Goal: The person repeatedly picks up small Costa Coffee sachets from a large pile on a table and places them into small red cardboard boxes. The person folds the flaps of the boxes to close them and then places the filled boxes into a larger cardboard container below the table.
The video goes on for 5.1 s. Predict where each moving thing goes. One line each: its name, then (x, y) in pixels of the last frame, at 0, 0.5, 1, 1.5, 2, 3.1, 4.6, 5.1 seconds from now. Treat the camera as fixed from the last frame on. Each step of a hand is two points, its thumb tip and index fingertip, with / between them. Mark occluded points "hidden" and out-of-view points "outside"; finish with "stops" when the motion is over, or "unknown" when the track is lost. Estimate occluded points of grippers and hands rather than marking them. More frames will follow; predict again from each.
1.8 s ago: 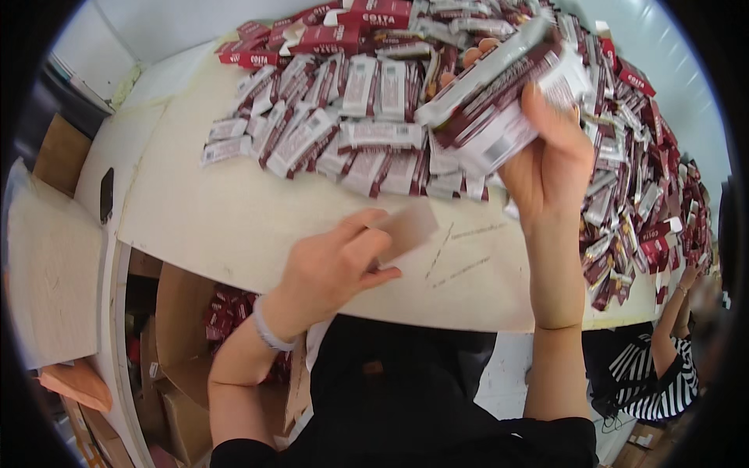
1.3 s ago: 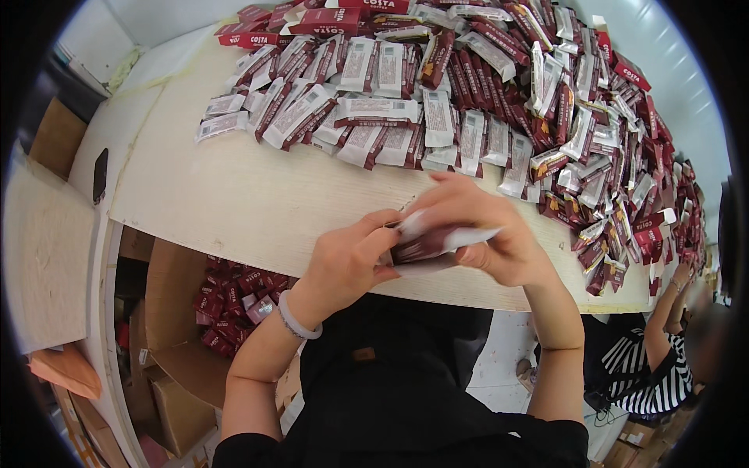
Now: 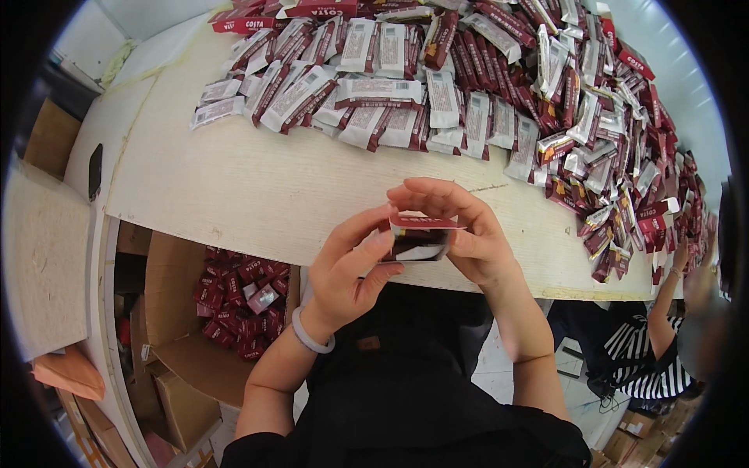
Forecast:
small red Costa box: (419, 238) (413, 228) (410, 231) (394, 234) (359, 235) hidden hidden hidden
small red Costa box: hidden hidden hidden hidden hidden outside (420, 248) (435, 252)
bunch of maroon and white sachets: (379, 92) (379, 92) (379, 92) (379, 92) (379, 92) (340, 82) (436, 234) (444, 253)
left hand: (403, 264)/(390, 234) (407, 264)/(395, 230) (404, 261)/(385, 226) (398, 260)/(370, 223) (379, 257)/(352, 218) outside (442, 269)/(420, 213) (409, 270)/(432, 256)
right hand: (455, 239)/(410, 177) (432, 185)/(405, 176) (405, 239)/(379, 194) (406, 259)/(394, 234) (392, 304)/(367, 237) (312, 119)/(301, 103) (415, 294)/(437, 220) (448, 257)/(434, 179)

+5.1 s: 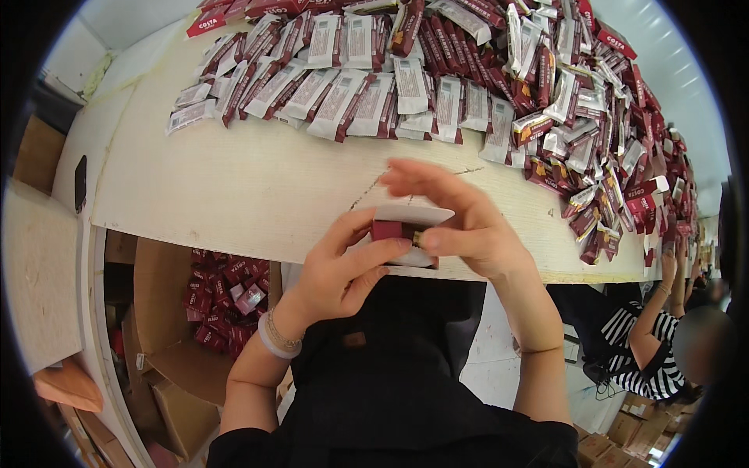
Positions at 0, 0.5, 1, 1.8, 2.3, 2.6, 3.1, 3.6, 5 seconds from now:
small red Costa box: (405, 238) (391, 237) (327, 247) hidden hidden hidden hidden hidden hidden
small red Costa box: (207, 22) (207, 22) (207, 22) (197, 33) (120, 121) (303, 183) (357, 210) (365, 216) (393, 229)
bunch of maroon and white sachets: hidden hidden hidden (273, 69) (256, 63) (380, 26) (447, 195) (398, 196) hidden
left hand: (381, 258)/(402, 242) (381, 260)/(360, 236) (313, 280)/(318, 261) (225, 29)/(226, 22) (131, 146)/(105, 109) (314, 215)/(269, 149) (373, 249)/(346, 163) (381, 255)/(366, 174) (413, 248)/(375, 207)
right hand: (417, 241)/(398, 162) (405, 267)/(394, 235) (374, 301)/(347, 242) (303, 88)/(277, 58) (282, 71)/(229, 55) (377, 32)/outside (452, 288)/(486, 186) (426, 284)/(394, 186) (381, 261)/(364, 232)

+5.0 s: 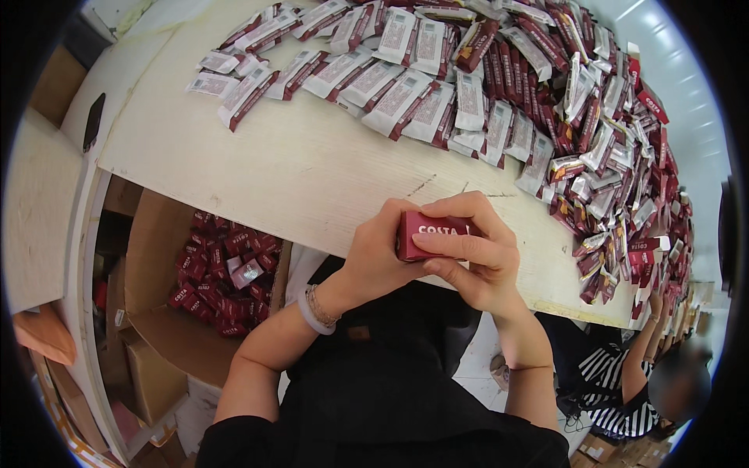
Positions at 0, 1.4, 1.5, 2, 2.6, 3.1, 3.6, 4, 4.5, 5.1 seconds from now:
small red Costa box: outside outside outside outside (168, 163) (260, 142) (381, 183) (389, 170) (411, 176) (395, 189)
bunch of maroon and white sachets: hidden hidden hidden (313, 34) (256, 90) outside (398, 156) (407, 157) (417, 174) hidden
left hand: (445, 259)/(420, 212) (162, 63)/(162, 33) (230, 1)/outside outside (197, 171)/(166, 139) (285, 180)/(244, 138) (401, 196)/(375, 150) (391, 209)/(374, 179) (387, 210)/(397, 184) (388, 216)/(360, 180)
right hand: (423, 267)/(418, 237) (309, 82)/(277, 33) (310, 55)/(293, 19) (308, 56)/(302, 28) (269, 100)/(232, 91) outside (369, 159)/(389, 138) (385, 219)/(397, 179) (451, 180)/(399, 122) (402, 213)/(392, 170)

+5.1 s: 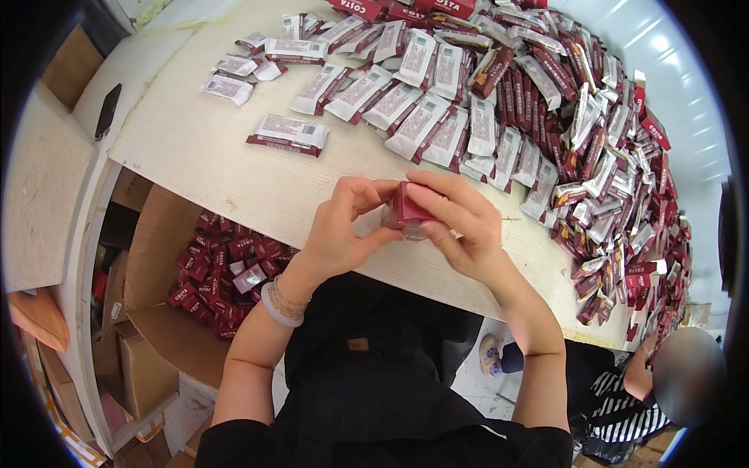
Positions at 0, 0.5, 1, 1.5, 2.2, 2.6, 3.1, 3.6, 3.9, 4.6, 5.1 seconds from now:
small red Costa box: (410, 208) (382, 216) hidden hidden hidden hidden hidden hidden hidden hidden hidden
small red Costa box: outside outside outside outside (200, 109) (335, 221) (369, 220) (400, 211) (400, 227) (379, 204) hidden
bunch of maroon and white sachets: (288, 135) (288, 135) (228, 113) (276, 105) (364, 81) (397, 181) (386, 212) hidden hidden hidden hidden
left hand: (399, 233)/(375, 197) (388, 236)/(380, 194) (140, 192)/(136, 174) outside (192, 153)/(203, 96) (334, 255)/(345, 186) (382, 259)/(365, 185) (377, 246)/(401, 219) (372, 244)/(354, 209) (362, 237)/(382, 209) (196, 179)/(191, 158)
right hand: (414, 231)/(408, 190) (401, 284)/(384, 213) (223, 120)/(212, 88) (265, 128)/(250, 120) (331, 11)/outside (368, 125)/(398, 90) (342, 244)/(366, 179) (401, 238)/(374, 163) (396, 285)/(372, 224) (410, 272)/(382, 215) (427, 11)/outside

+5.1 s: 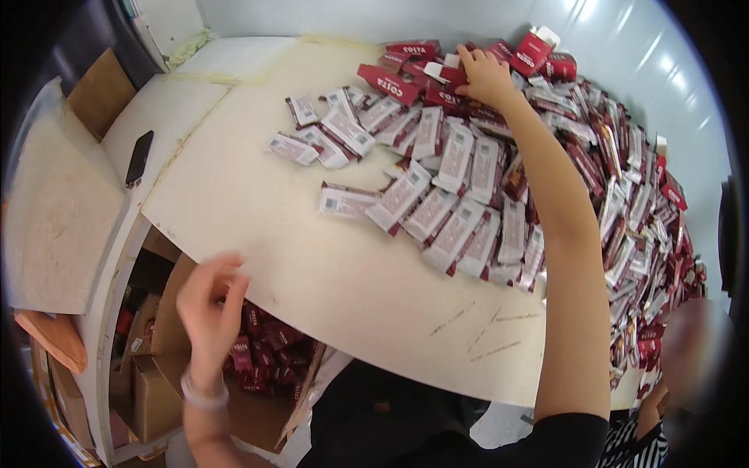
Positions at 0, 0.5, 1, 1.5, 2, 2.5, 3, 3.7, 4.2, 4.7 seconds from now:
small red Costa box: (389, 84) (395, 95) (309, 297) (441, 364) (476, 354) (471, 355) (484, 364) (469, 364) (413, 367) hidden
small red Costa box: (466, 77) (410, 259) (435, 301) stops
bunch of maroon and white sachets: hidden hidden (455, 140) (486, 162) (565, 383) (484, 370) (485, 364) hidden hidden hidden
bunch of maroon and white sachets: hidden hidden hidden hidden (515, 209) (515, 209) (515, 209) (515, 209) (515, 209) (505, 189)
left hand: (240, 277)/(235, 258) (398, 78)/(354, 63) (321, 303)/(296, 278) (438, 386)/(443, 350) (479, 381)/(476, 327) (476, 378)/(469, 338) (457, 378)/(475, 370) (456, 382)/(448, 362) (397, 375)/(404, 367) (324, 342)/(318, 321)
right hand: (461, 90)/(461, 48) (413, 294)/(398, 225) (461, 171)/(442, 157) (489, 174)/(475, 143) (613, 399)/(611, 333) (479, 402)/(489, 343) (500, 385)/(486, 319) (473, 388)/(478, 368) (460, 388)/(449, 355) (504, 219)/(502, 178)

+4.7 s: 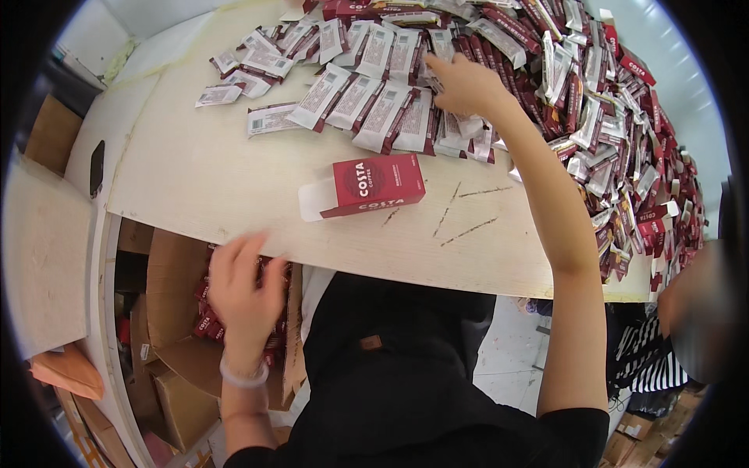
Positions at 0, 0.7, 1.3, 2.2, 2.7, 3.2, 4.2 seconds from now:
small red Costa box: (376, 184) (422, 188) (436, 221) (436, 226) (424, 233) (421, 227) (351, 249)
bunch of maroon and white sachets: (438, 73) (476, 189) (494, 200) (451, 224) hidden hidden hidden
left hand: (277, 261)/(262, 237) (440, 241)/(415, 129) (433, 249)/(430, 221) (416, 254)/(437, 239) (412, 248)/(403, 225) (413, 250)/(403, 223) (346, 271)/(343, 247)
right hand: (443, 99)/(431, 63) (450, 190)/(494, 129) (459, 177)/(506, 156) (458, 229)/(441, 156) (421, 261)/(413, 216) (433, 266)/(422, 222) (438, 174)/(430, 161)

